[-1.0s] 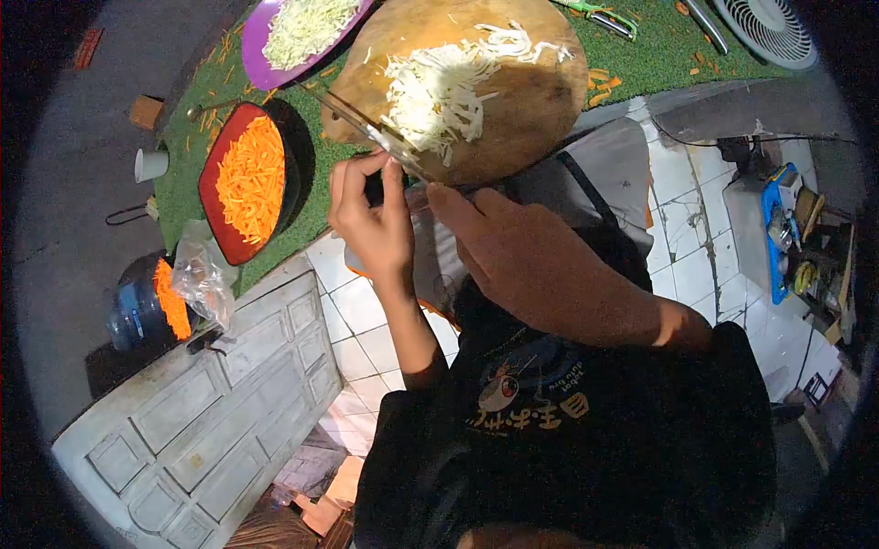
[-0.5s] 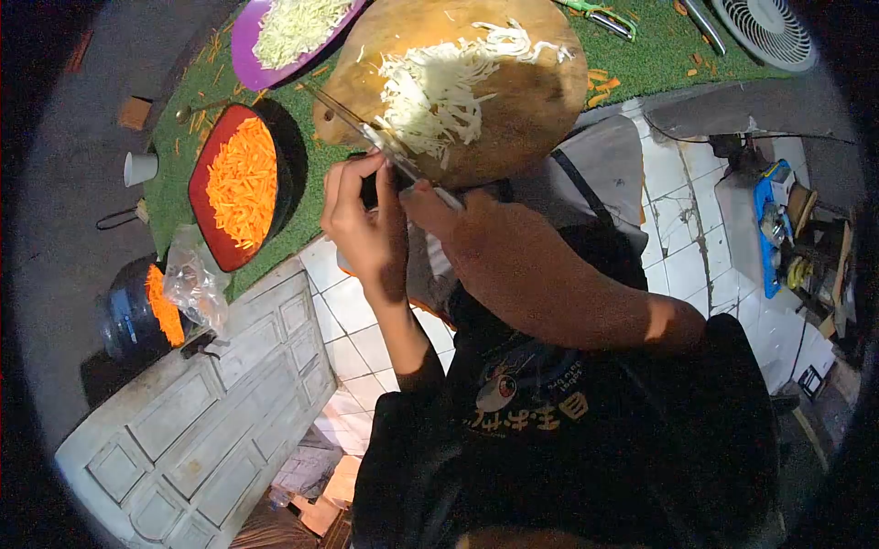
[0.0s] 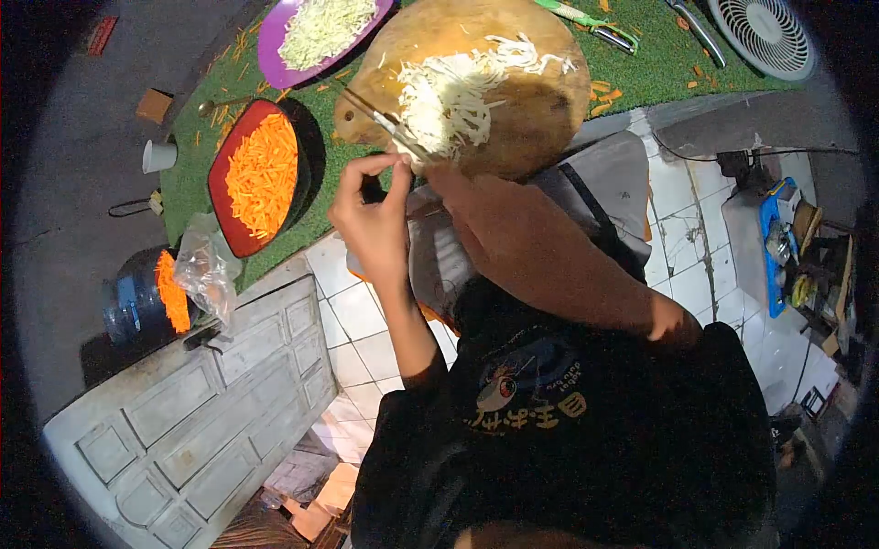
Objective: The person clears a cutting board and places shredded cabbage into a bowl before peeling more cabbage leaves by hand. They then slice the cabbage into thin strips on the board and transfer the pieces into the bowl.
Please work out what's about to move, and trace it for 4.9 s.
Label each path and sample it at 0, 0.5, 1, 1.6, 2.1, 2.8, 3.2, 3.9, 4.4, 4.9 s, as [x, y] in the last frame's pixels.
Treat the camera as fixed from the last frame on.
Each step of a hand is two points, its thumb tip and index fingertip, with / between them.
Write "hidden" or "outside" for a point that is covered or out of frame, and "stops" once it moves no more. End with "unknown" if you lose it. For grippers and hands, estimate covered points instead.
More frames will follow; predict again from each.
large kitchen knife: [405, 144] [404, 151] [404, 154] [413, 161] [413, 155] [385, 134] [393, 160] [379, 158] [403, 77] [479, 55]
left hand: [399, 161]/[389, 160] [392, 162]/[375, 165] [393, 164]/[367, 168] [392, 162]/[363, 169] [397, 157]/[366, 165] [395, 157]/[357, 160] [393, 161]/[355, 161] [393, 162]/[357, 163] [411, 134]/[391, 129] [517, 68]/[435, 18]
right hand: [465, 229]/[442, 174] [470, 237]/[452, 198] [479, 238]/[462, 204] [489, 253]/[458, 203] [485, 249]/[462, 202] [454, 195]/[435, 160] [456, 206]/[432, 178] [428, 196]/[423, 175] [497, 157]/[478, 121] [588, 130]/[573, 90]

